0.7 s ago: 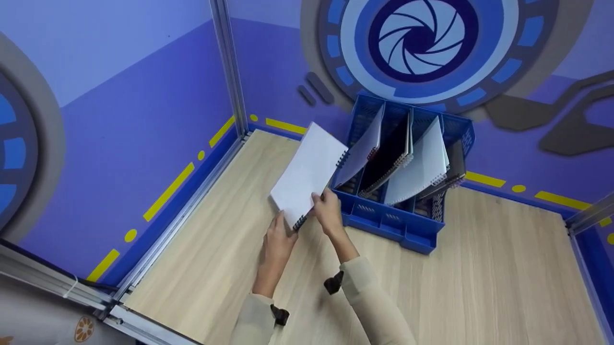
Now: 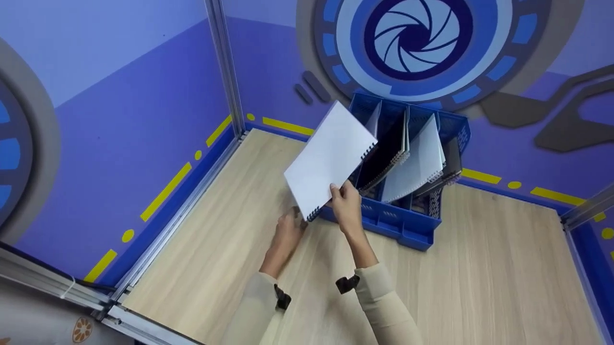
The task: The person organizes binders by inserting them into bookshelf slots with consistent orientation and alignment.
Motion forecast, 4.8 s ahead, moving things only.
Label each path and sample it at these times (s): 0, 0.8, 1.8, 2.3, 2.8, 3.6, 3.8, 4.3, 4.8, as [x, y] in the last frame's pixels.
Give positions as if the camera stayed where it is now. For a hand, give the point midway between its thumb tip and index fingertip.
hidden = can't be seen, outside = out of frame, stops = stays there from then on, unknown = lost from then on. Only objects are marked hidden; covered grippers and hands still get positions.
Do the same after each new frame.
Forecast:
white spiral-bound notebook: [330, 160] [363, 172] [379, 172] [375, 172] [374, 172] [381, 160] [378, 160] [376, 162] [376, 165]
left hand: [308, 216] [323, 211] stops
right hand: [337, 193] [361, 205] [375, 211] [368, 203] [364, 198] [368, 196] [367, 195] [367, 194] [369, 204]

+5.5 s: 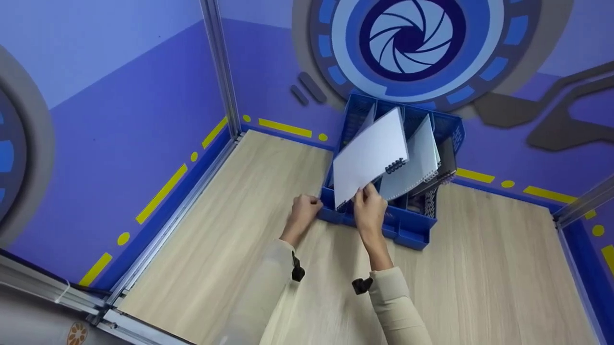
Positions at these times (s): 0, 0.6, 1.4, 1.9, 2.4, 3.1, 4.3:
white spiral-bound notebook: [369, 157] [374, 143] [357, 143] [352, 142] [361, 147] [359, 139] [355, 144]
right hand: [363, 195] [363, 181] [349, 180] [347, 176] [363, 178] [353, 168] [345, 176]

